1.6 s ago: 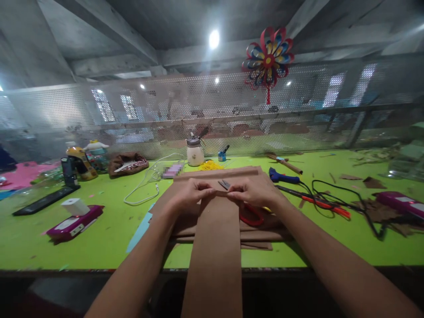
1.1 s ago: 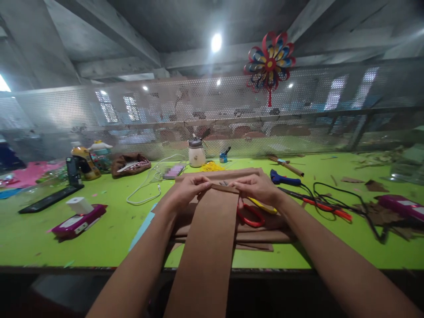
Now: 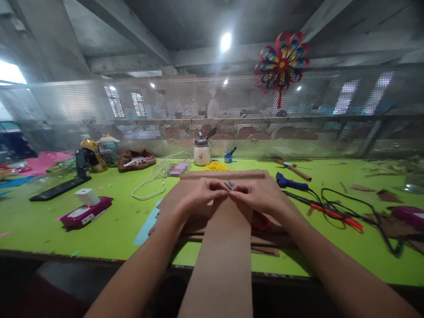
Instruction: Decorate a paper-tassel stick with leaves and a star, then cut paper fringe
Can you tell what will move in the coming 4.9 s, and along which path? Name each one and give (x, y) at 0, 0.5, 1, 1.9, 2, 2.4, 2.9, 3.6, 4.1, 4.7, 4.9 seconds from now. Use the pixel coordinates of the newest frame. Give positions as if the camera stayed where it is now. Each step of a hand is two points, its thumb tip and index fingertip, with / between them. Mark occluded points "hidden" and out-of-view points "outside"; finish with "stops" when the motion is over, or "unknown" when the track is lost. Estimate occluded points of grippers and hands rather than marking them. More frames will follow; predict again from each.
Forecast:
long brown paper strip: (224, 252) (227, 247) (235, 254) (243, 256) (243, 255) (239, 255) (236, 254) (228, 253) (234, 251) stops
left hand: (230, 194)/(230, 195) (222, 190)/(224, 189) (226, 194)/(223, 206) (234, 197)/(237, 202) (234, 198)/(238, 202) (233, 197)/(235, 205) (232, 194)/(237, 201) (231, 196)/(236, 198) (226, 194)/(223, 202) (227, 188)/(222, 196) (225, 186)/(220, 195)
right hand: (234, 194)/(233, 199) (240, 191)/(232, 186) (239, 193)/(227, 192) (236, 198)/(235, 200) (237, 198)/(235, 200) (237, 197)/(236, 197) (239, 194)/(234, 194) (237, 194)/(235, 197) (238, 193)/(233, 194) (240, 188)/(241, 194) (241, 187)/(243, 192)

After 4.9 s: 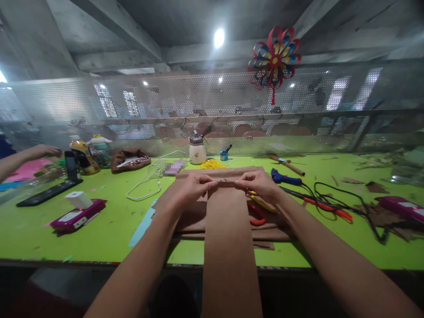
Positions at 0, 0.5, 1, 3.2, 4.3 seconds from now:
long brown paper strip: (229, 245) (228, 247) (232, 237) (242, 250) (240, 250)
left hand: (220, 184)/(215, 194) (218, 183)/(216, 189) (228, 197)/(230, 199) (228, 192)/(231, 198) (227, 193)/(225, 202)
right hand: (236, 185)/(238, 189) (240, 179)/(241, 187) (235, 189)/(229, 189) (239, 195)/(225, 189) (234, 193)/(232, 196)

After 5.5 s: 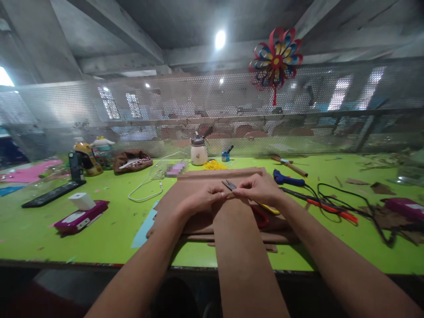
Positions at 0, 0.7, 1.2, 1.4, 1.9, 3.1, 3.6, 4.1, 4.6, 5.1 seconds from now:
long brown paper strip: (241, 253) (242, 252) (246, 251) (247, 249) (246, 248) (237, 247) (236, 240) (225, 242) (225, 244) (225, 247)
left hand: (230, 195)/(227, 205) (230, 193)/(227, 202) (231, 195)/(235, 199) (229, 193)/(234, 199) (232, 198)/(225, 208) (227, 194)/(221, 202) (227, 189)/(226, 196) unknown
right hand: (236, 192)/(240, 200) (238, 189)/(243, 196) (237, 190)/(242, 199) (239, 187)/(247, 197) (237, 198)/(240, 206) (233, 196)/(243, 204) (238, 199)/(227, 189) (233, 191)/(233, 200) (233, 193)/(230, 192) (237, 193)/(231, 192)

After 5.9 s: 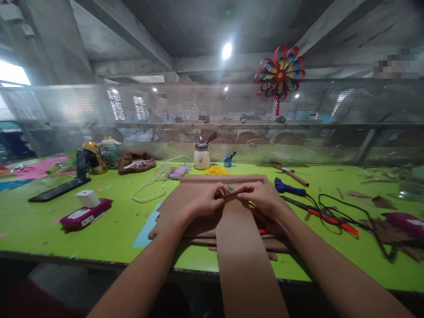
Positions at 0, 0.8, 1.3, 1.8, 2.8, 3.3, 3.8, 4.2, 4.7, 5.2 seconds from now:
long brown paper strip: (242, 252) (247, 256) (249, 255) (247, 255) (243, 255) (240, 253) (235, 251) (236, 251) (227, 251) (230, 251)
left hand: (225, 202)/(230, 199) (228, 199)/(221, 208) (229, 198)/(226, 207) (231, 198)/(233, 205) (230, 196)/(233, 204) (228, 197)/(231, 199) (230, 199)/(233, 198) (228, 193)/(228, 199) (229, 195)/(233, 195) (228, 194)/(229, 199)
right hand: (238, 197)/(234, 196) (239, 197)/(232, 197) (233, 198)/(227, 198) (237, 199)/(232, 198) (236, 198)/(234, 202) (237, 196)/(234, 197) (240, 195)/(239, 198) (241, 194)/(242, 199) (239, 197)/(237, 199) (239, 196)/(237, 199)

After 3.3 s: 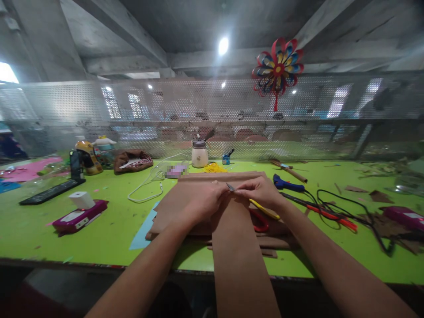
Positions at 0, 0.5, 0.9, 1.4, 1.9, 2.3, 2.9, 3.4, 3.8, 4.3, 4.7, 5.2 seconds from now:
long brown paper strip: (239, 252) (235, 250) (236, 250) (226, 250) (230, 250) (232, 250) (228, 255) (229, 254) (229, 253) (230, 254) (228, 253) (226, 252)
left hand: (226, 195)/(230, 197) (228, 197)/(231, 197) (226, 191)/(226, 197) (228, 193)/(232, 194) (226, 193)/(228, 198) (226, 193)/(229, 197) (230, 198)/(234, 201) (228, 198)/(230, 202) (228, 194)/(226, 199) (230, 202)/(230, 205) (224, 197)/(218, 206) (220, 189)/(215, 198)
right hand: (236, 194)/(233, 195) (238, 193)/(238, 196) (239, 192)/(240, 197) (238, 195)/(236, 197) (237, 194)/(235, 197) (238, 196)/(236, 200) (235, 198)/(235, 204) (235, 198)/(231, 201) (237, 195)/(239, 203) (233, 198)/(234, 204) (236, 196)/(241, 205) (240, 191)/(239, 200)

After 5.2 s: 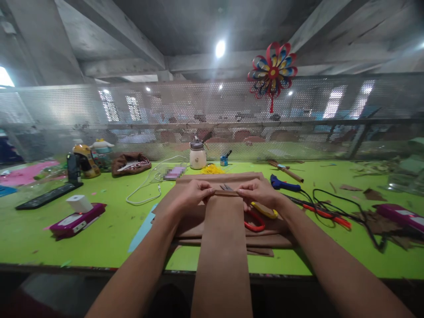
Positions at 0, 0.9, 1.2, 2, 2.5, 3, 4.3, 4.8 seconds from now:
long brown paper strip: (223, 252) (267, 249) (232, 250) (232, 257) (248, 255) (247, 255) (240, 256) (237, 253)
left hand: (218, 190)/(212, 199) (218, 183)/(224, 189) (225, 196)/(226, 198) (223, 197)/(227, 201) (228, 198)/(233, 202) (228, 199)/(233, 202) (223, 205)/(225, 211) (223, 198)/(226, 204)
right hand: (237, 192)/(236, 200) (232, 194)/(229, 198) (231, 196)/(231, 200) (237, 197)/(224, 195) (229, 195)/(225, 195) (231, 196)/(224, 196) (235, 197)/(235, 202) (237, 202)/(232, 199)

